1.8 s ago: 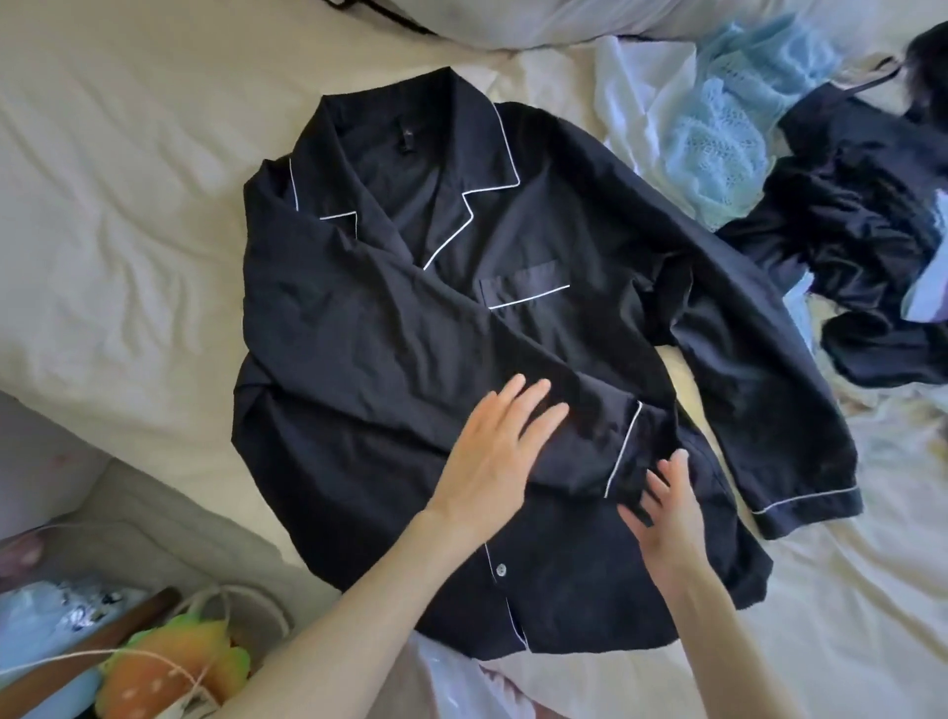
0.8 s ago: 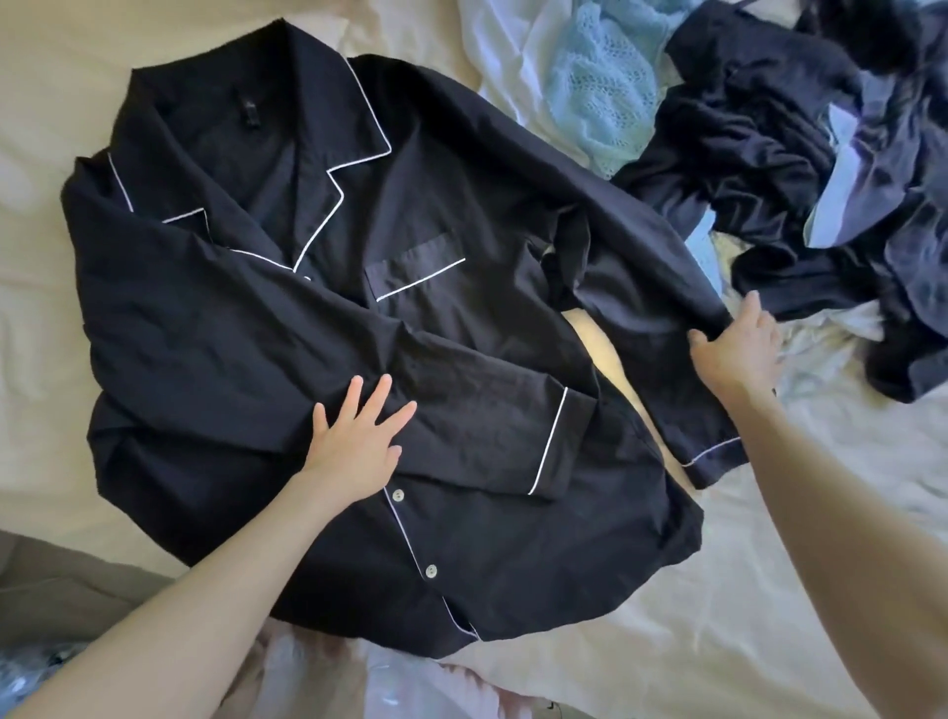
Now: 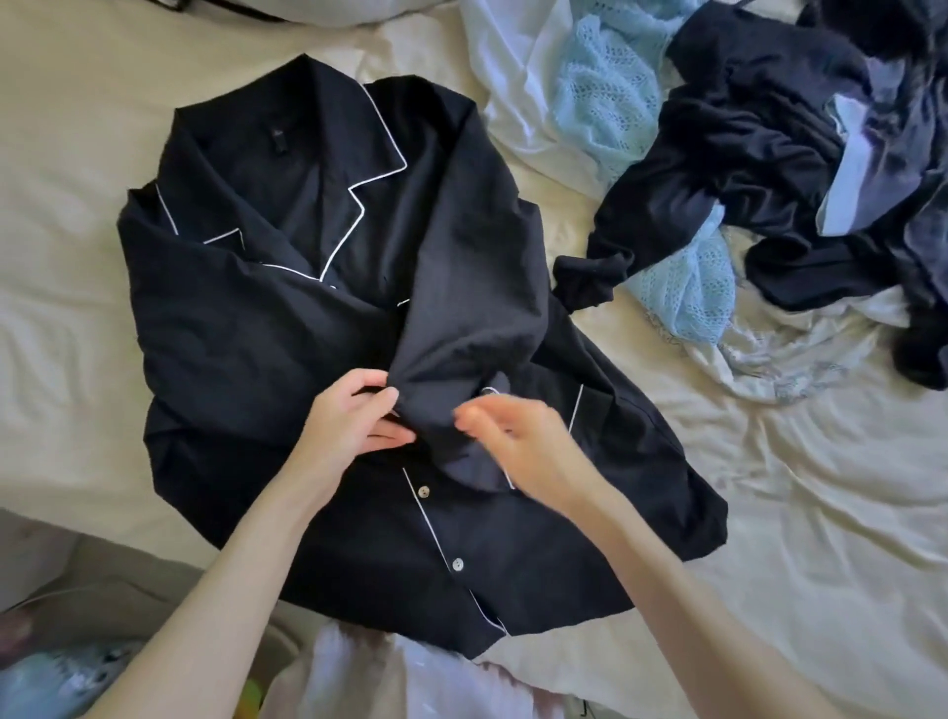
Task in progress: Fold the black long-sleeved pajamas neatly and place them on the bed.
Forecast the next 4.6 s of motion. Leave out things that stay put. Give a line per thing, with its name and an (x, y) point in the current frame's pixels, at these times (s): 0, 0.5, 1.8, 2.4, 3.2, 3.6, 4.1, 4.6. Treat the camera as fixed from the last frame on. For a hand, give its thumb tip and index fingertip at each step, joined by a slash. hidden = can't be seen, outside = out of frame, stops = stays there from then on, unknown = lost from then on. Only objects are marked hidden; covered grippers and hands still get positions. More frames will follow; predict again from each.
black long-sleeved pajama top with white piping: (385, 363) (371, 369) (394, 358) (382, 382) (368, 404) (385, 389) (391, 411) (395, 461)
left hand: (390, 389)/(399, 385) (288, 368)/(292, 369) (350, 397)/(333, 393) (189, 424)/(154, 395) (313, 549)/(310, 550) (288, 585)/(259, 558) (338, 625)/(332, 619) outside
right hand: (466, 413)/(450, 416) (497, 289)/(494, 314) (445, 420)/(471, 398) (365, 477)/(338, 463) (379, 571)/(370, 524) (453, 572)/(448, 540) (685, 484)/(684, 468) (730, 510)/(721, 512)

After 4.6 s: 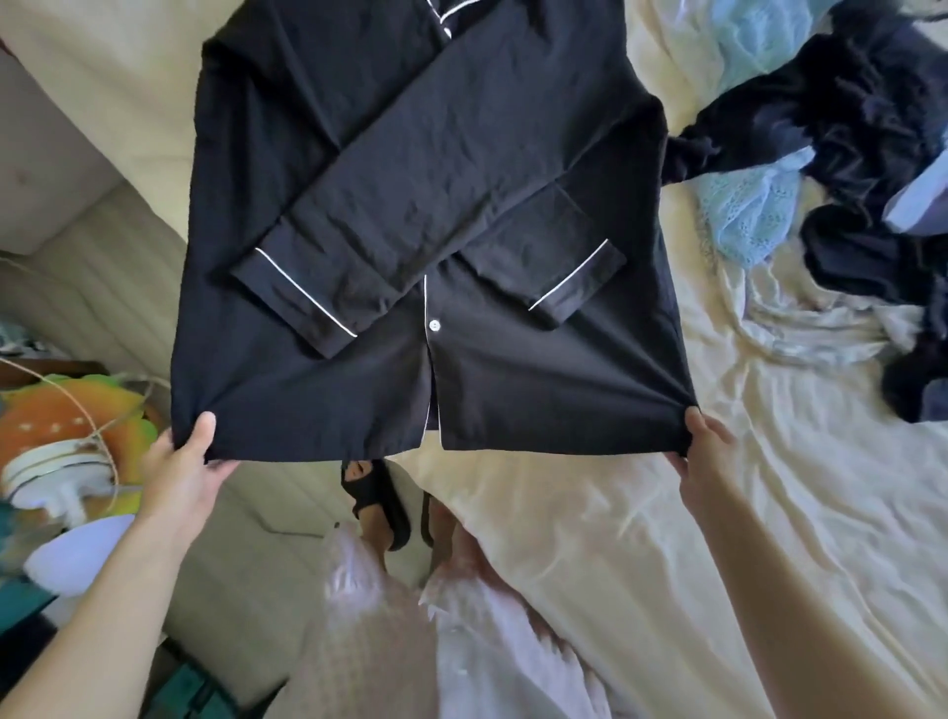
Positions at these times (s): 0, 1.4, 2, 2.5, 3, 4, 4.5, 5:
black long-sleeved pajama top with white piping: (432, 185) (428, 329) (435, 209) (454, 101) (457, 90) (457, 86) (414, 82) (521, 29)
left hand: (208, 412)/(215, 402) (135, 544)/(150, 518) (80, 200)/(99, 200) outside (378, 46)/(394, 21) (253, 191)/(260, 212) (134, 132)/(131, 138) (442, 15)/(430, 12)
right hand: (687, 413)/(677, 414) (708, 536)/(698, 517) (791, 263)/(774, 264) outside (527, 26)/(526, 15) (451, 176)/(463, 154) (354, 240)/(364, 198) (526, 150)/(504, 150)

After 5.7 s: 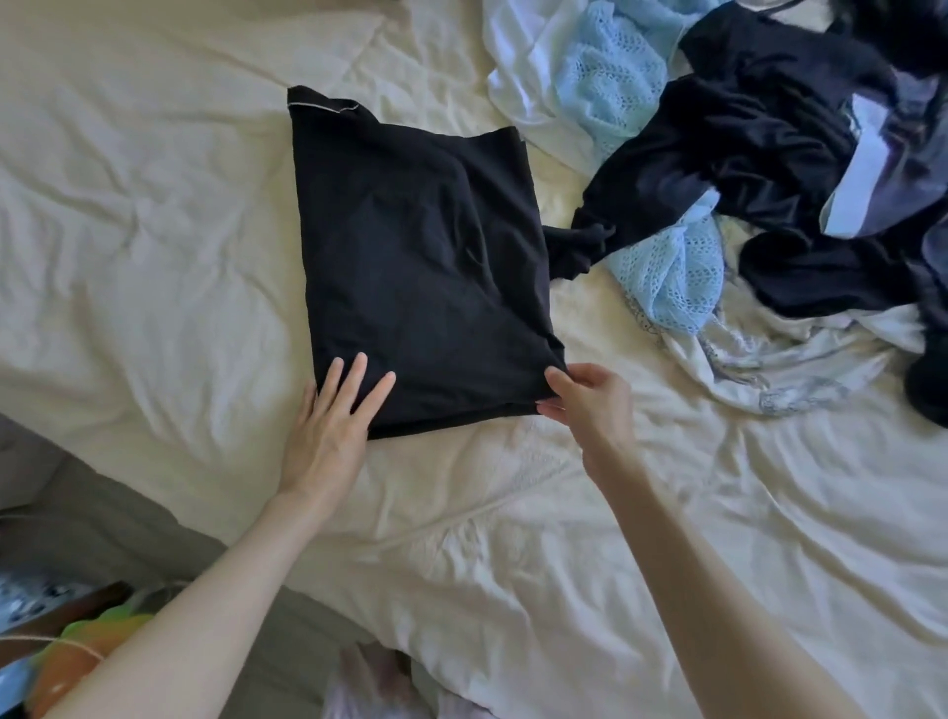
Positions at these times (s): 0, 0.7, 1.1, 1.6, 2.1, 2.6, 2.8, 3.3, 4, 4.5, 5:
black long-sleeved pajama top with white piping: (427, 274) (428, 281) (450, 453) (434, 438) (426, 409) (423, 406) (416, 408) (428, 406) (480, 585) outside outside
left hand: (342, 425)/(383, 367) (338, 424)/(385, 367) (365, 620)/(384, 606) (324, 442)/(317, 426) (323, 380)/(317, 383) (319, 377)/(303, 396) (314, 378)/(295, 393) (317, 389)/(308, 385) (305, 550)/(303, 516) outside outside
right hand: (548, 366)/(549, 372) (544, 403)/(543, 397) (605, 592)/(603, 591) (572, 421)/(565, 426) (507, 342)/(525, 305) (464, 401)/(456, 355) (491, 359)/(493, 341) (523, 366)/(531, 365) (682, 660)/(676, 641) outside outside

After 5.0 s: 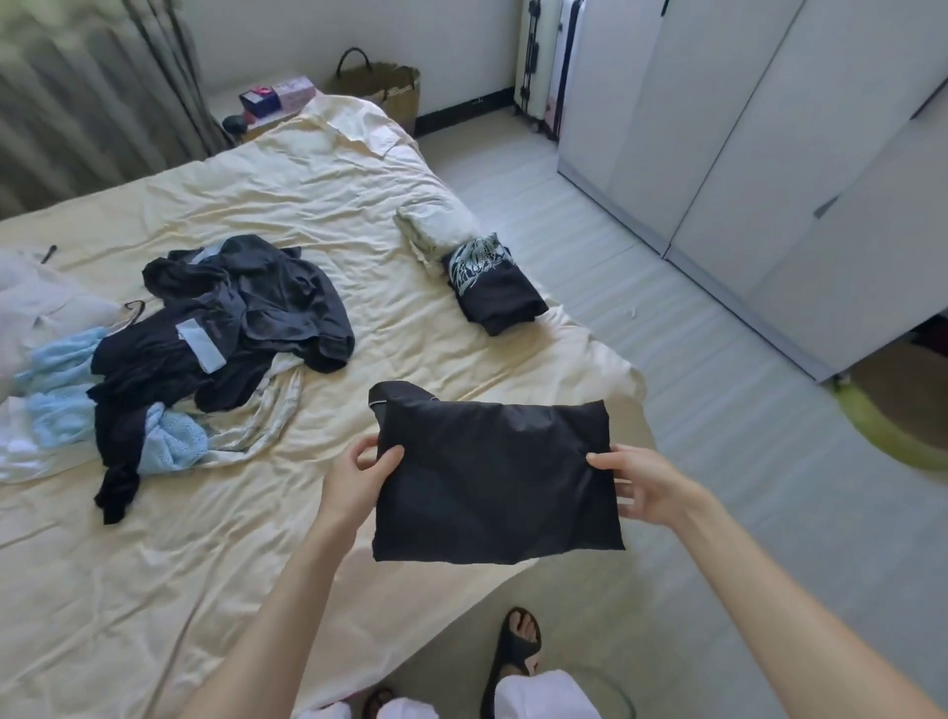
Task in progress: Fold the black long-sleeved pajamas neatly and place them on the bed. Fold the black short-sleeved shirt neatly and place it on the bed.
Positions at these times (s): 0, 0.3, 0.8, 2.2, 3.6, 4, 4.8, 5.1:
black long-sleeved pajama top with white piping: (496, 479) (523, 299) (549, 179) (512, 188) outside stops
black short-sleeved shirt with paw prints: (274, 304) (274, 304) (274, 304) (274, 304) (289, 305) (274, 306) (309, 307) (310, 279)
left hand: (401, 446)/(396, 439) (416, 364)/(415, 358) (494, 221)/(493, 213) (489, 284)/(487, 267) (322, 460)/(277, 430) (300, 454)/(276, 429) (187, 162)/(157, 122) outside
right hand: (585, 461)/(578, 456) (579, 403)/(572, 400) (585, 307)/(587, 301) (515, 311)/(514, 293) (312, 336)/(315, 330) (329, 369)/(325, 377) (117, 22)/(107, 32) (98, 37)/outside

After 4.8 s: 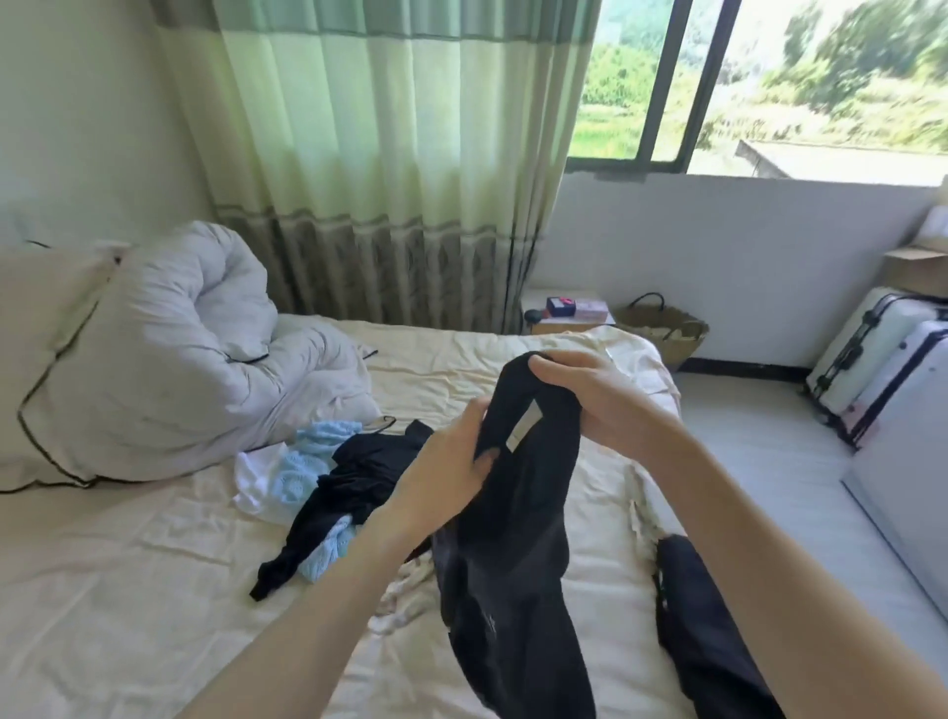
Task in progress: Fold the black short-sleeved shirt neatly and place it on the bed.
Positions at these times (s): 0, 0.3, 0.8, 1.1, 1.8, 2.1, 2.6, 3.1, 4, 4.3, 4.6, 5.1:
black short-sleeved shirt with paw prints: (511, 563) (529, 547) (423, 505) (435, 497) (444, 506) (436, 473) (440, 476) (421, 491) (417, 503) (416, 497) (411, 488) (429, 510)
left hand: (500, 447)/(499, 411) (432, 349)/(461, 321) (430, 338)/(423, 292) (370, 284)/(367, 269) (374, 330)/(407, 299) (301, 244)/(329, 222) (285, 268)/(289, 287) (273, 304)/(287, 318) (262, 311)/(288, 325) (246, 286)/(267, 296) (235, 275)/(263, 291) (254, 414)/(300, 359)
right hand: (523, 367)/(514, 383) (506, 388)/(520, 316) (509, 313)/(486, 297) (460, 309)/(460, 306) (549, 368)/(538, 355) (566, 336)/(551, 332) (566, 280)/(562, 288) (542, 324)/(547, 334) (528, 332)/(510, 329) (547, 318)/(530, 308) (508, 314)/(519, 318) (520, 311)/(544, 320)

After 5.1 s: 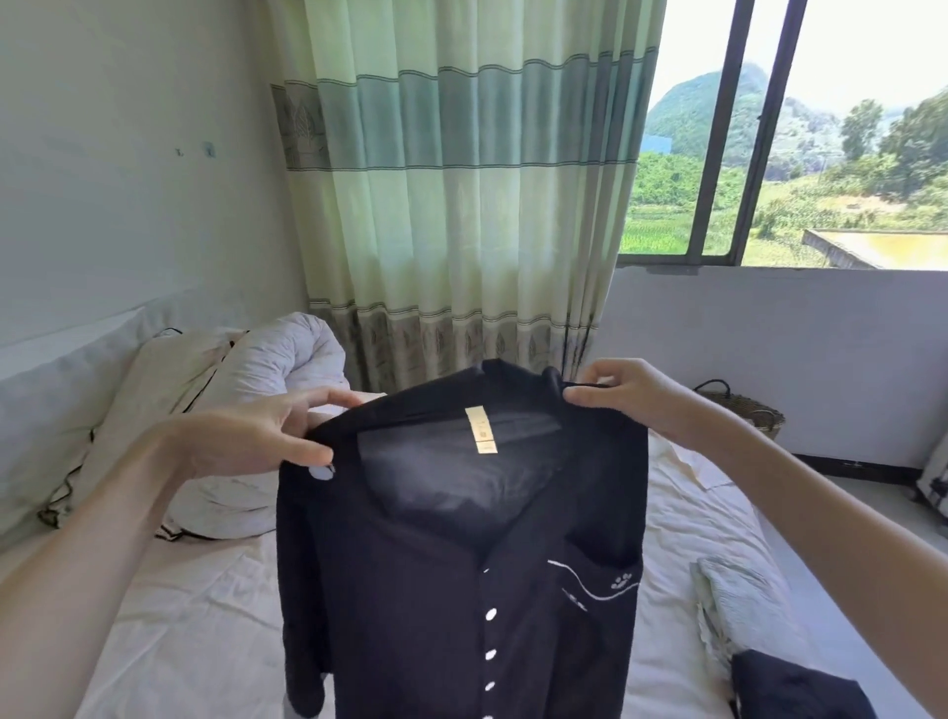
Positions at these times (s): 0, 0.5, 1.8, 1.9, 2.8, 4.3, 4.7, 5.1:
black short-sleeved shirt with paw prints: (474, 578) (431, 613) outside outside hidden hidden hidden hidden
left hand: (340, 465)/(377, 424) (293, 406)/(306, 407) outside unknown
right hand: (557, 391)/(579, 399) (542, 417)/(552, 430) (137, 661)/outside (78, 669)/outside outside outside outside outside

